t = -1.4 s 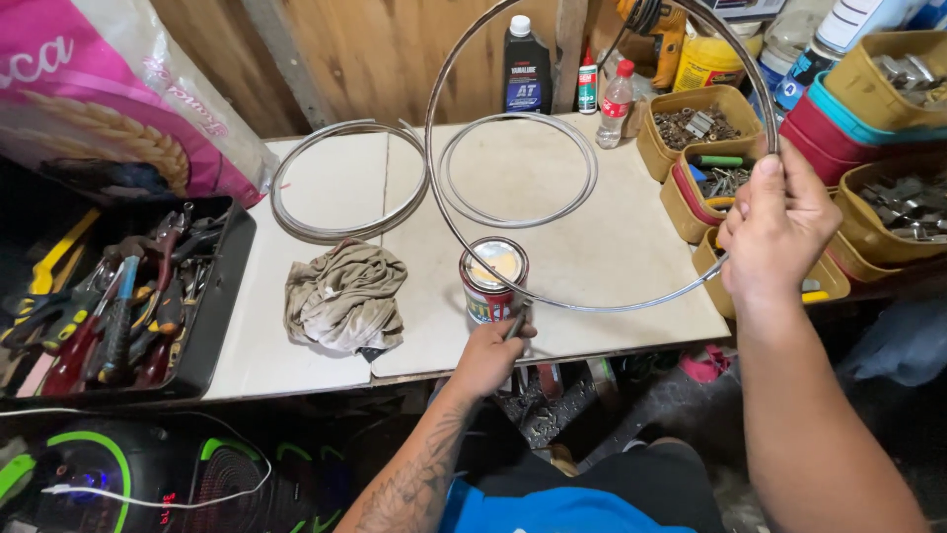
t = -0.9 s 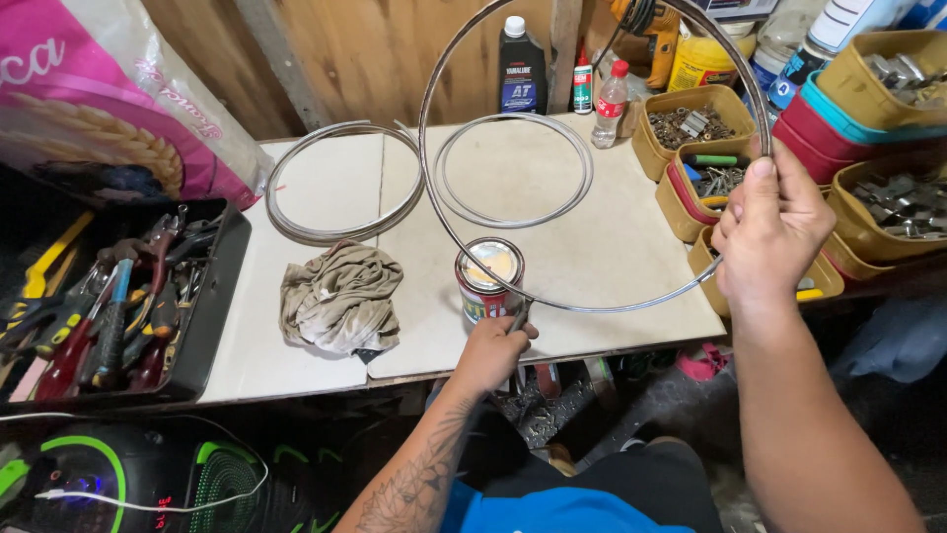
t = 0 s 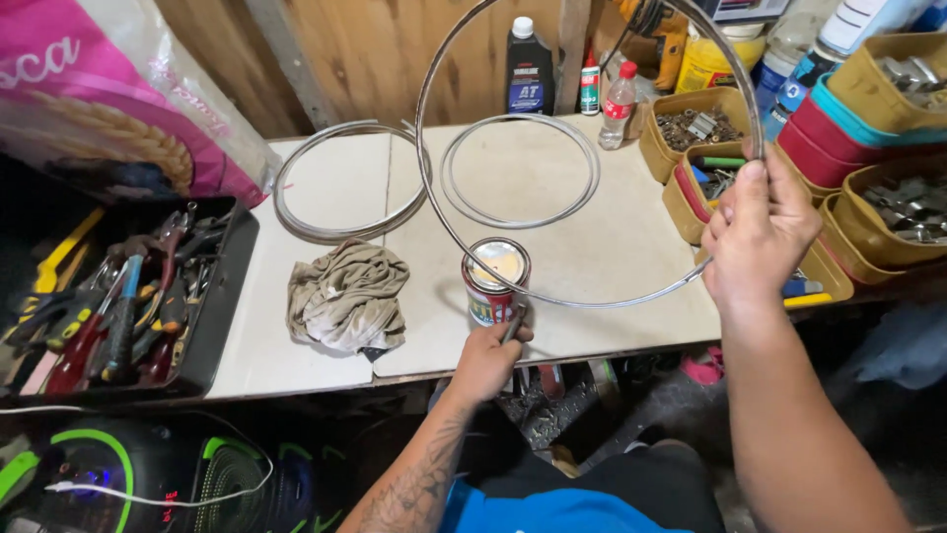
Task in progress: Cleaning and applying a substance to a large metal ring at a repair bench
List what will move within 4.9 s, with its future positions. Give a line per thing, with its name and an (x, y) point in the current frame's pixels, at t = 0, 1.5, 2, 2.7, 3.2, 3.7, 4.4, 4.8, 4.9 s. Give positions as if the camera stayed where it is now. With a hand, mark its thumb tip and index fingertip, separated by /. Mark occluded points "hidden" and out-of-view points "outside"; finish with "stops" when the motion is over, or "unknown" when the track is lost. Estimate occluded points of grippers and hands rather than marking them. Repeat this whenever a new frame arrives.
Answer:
right hand: (753, 163)/(743, 145) (762, 173)/(750, 159) (759, 177)/(752, 158) (758, 180)/(749, 164) (755, 182)/(747, 160) (756, 178)/(744, 161) (752, 184)/(745, 165) stops

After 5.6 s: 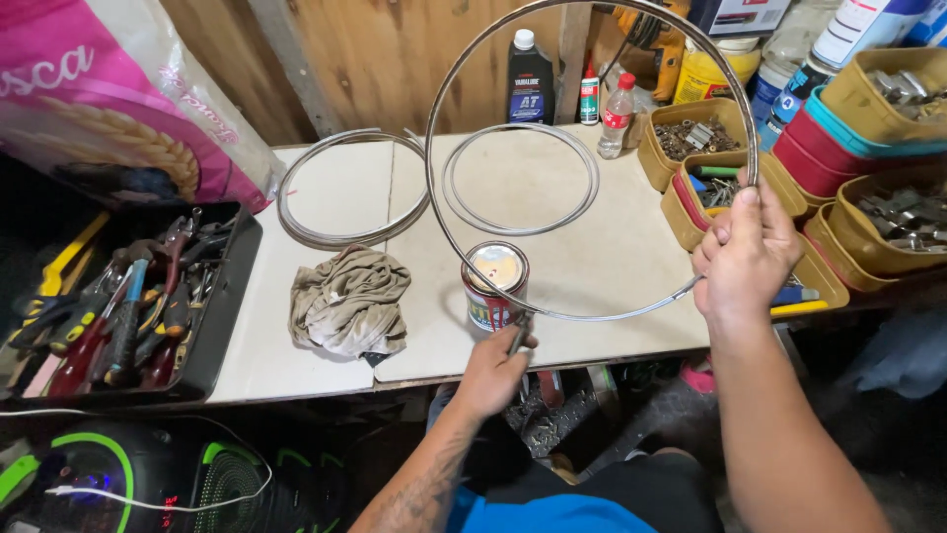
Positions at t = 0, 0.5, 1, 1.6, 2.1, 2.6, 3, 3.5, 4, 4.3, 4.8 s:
large metal ring: (590, 157) (600, 156) (616, 161) (613, 157) (583, 154) (582, 152) (582, 151) (578, 155) (582, 155) (586, 163) (585, 165)
small dark metal hand tool: (519, 335) (428, 266) (440, 301) (523, 354) (531, 338) (531, 334) (532, 338) (537, 336) (534, 332) (531, 344) (535, 351)
small red tin can: (494, 286) (494, 286) (489, 307) stops
left hand: (522, 351)/(536, 345) (455, 272)/(453, 270) (470, 309)/(461, 315) (530, 375)/(542, 372) (534, 358)/(547, 354) (539, 350)/(534, 364) (534, 364)/(549, 350) (538, 360)/(553, 355) (542, 353)/(536, 363) (537, 360)/(535, 373) (535, 377)/(553, 371)
right hand: (750, 191)/(739, 172) (757, 181)/(746, 166) (772, 187)/(766, 169) (771, 185)/(761, 166) (746, 190)/(733, 175) (749, 200)/(739, 182) (751, 201)/(742, 179) (747, 204)/(741, 180) (750, 215)/(740, 192) (756, 218)/(742, 199) (755, 221)/(743, 202)

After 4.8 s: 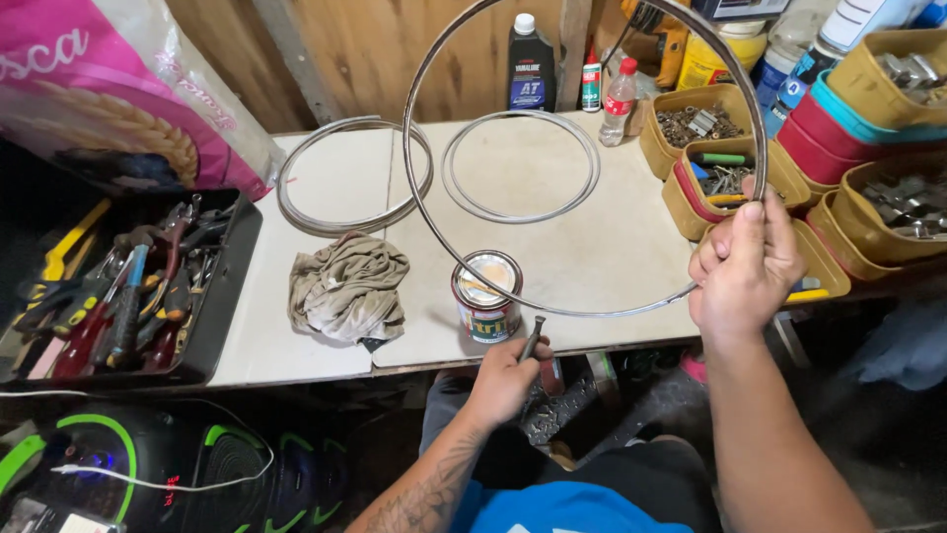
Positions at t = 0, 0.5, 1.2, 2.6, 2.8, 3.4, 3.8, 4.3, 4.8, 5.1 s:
small dark metal hand tool: (533, 338) (535, 328) (528, 329) (526, 326) (530, 327) (526, 326) stops
left hand: (533, 363)/(551, 357) (540, 353)/(549, 363) (530, 354)/(547, 344) (529, 351)/(546, 343) (531, 351)/(550, 343) (531, 348)/(538, 353) (521, 352)/(539, 342) (521, 345)/(539, 340) (529, 338)/(526, 346) (529, 340)/(530, 348)
right hand: (756, 205)/(745, 185) (755, 211)/(748, 186) (738, 211)/(734, 185) (758, 163)/(754, 143) (766, 168)/(761, 149) (763, 181)/(759, 162) (751, 189)/(748, 169) stops

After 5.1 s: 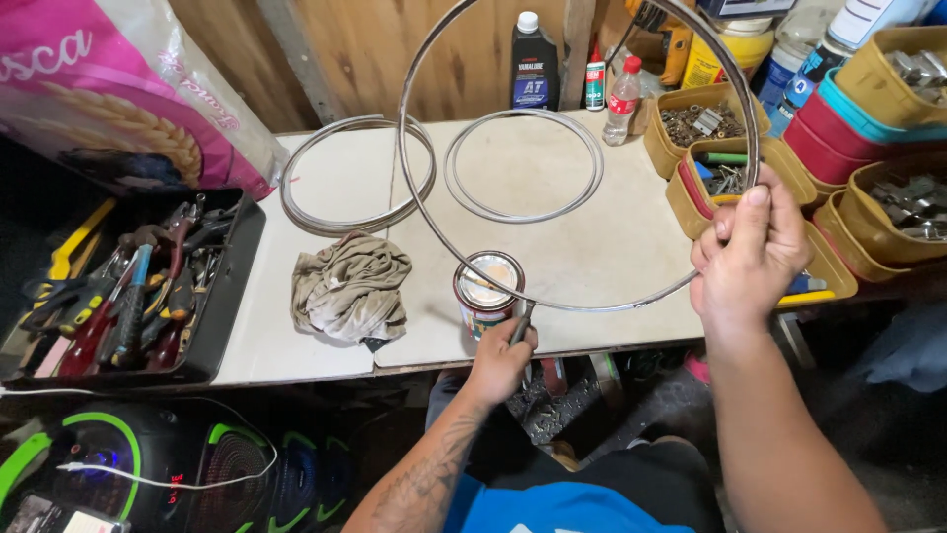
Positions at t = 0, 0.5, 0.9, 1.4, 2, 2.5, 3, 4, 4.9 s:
large metal ring: (577, 138) (580, 136) (576, 137) (576, 138) (559, 149) (561, 142) (561, 140) (566, 142) (555, 143)
left hand: (531, 340)/(532, 348) (524, 357)/(541, 345) (529, 344)/(546, 341) (532, 342)/(542, 347) (521, 358)/(538, 348) (517, 353)/(535, 343) (525, 346)/(525, 352) (517, 352)/(535, 346) (519, 354)/(536, 345)
right hand: (759, 192)/(760, 173) (761, 194)/(761, 176) (760, 194)/(760, 175) (760, 197)/(760, 177) (751, 204)/(752, 181) (741, 200)/(739, 180) stops

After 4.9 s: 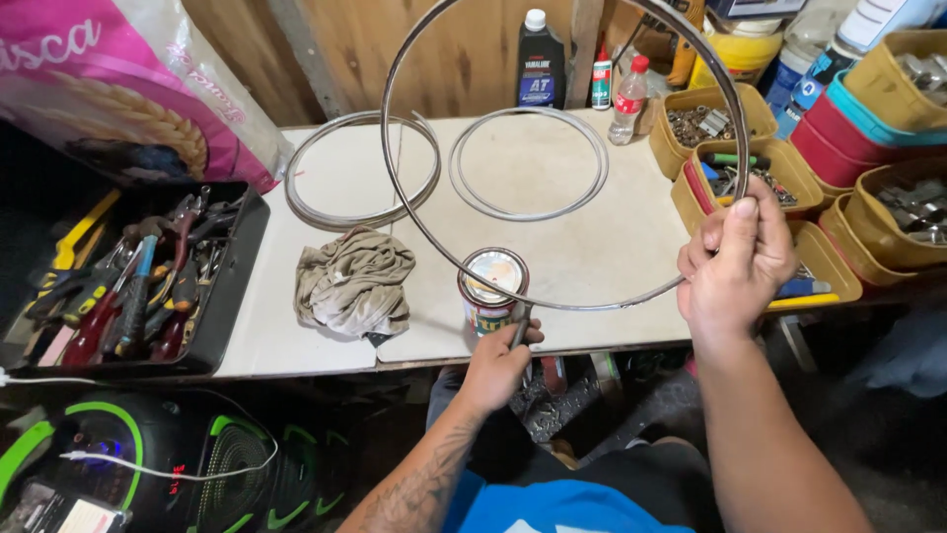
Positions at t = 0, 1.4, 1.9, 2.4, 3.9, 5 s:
left hand: (523, 351)/(540, 342) (522, 347)/(528, 349) (520, 349)/(534, 341) (522, 348)/(538, 338) (524, 350)/(541, 340) (534, 330)/(527, 349)
right hand: (748, 204)/(748, 180) (752, 186)/(751, 159) (754, 182)/(758, 161) (752, 186)/(761, 161) (756, 188)/(762, 168) (746, 188)/(753, 162)

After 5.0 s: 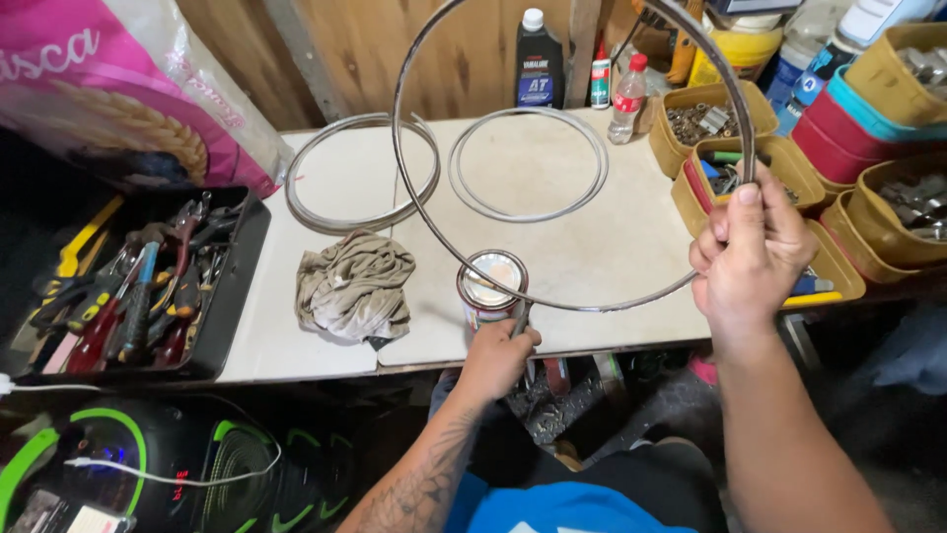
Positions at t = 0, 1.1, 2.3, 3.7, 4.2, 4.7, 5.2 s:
left hand: (535, 333)/(528, 352) (521, 357)/(536, 349) (530, 357)/(534, 360) (536, 345)/(540, 355) (527, 361)/(542, 345) (532, 355)/(549, 348) (532, 356)/(550, 352)
right hand: (745, 189)/(752, 163) (755, 196)/(755, 174) (752, 196)/(755, 173) (752, 208)/(756, 181) stops

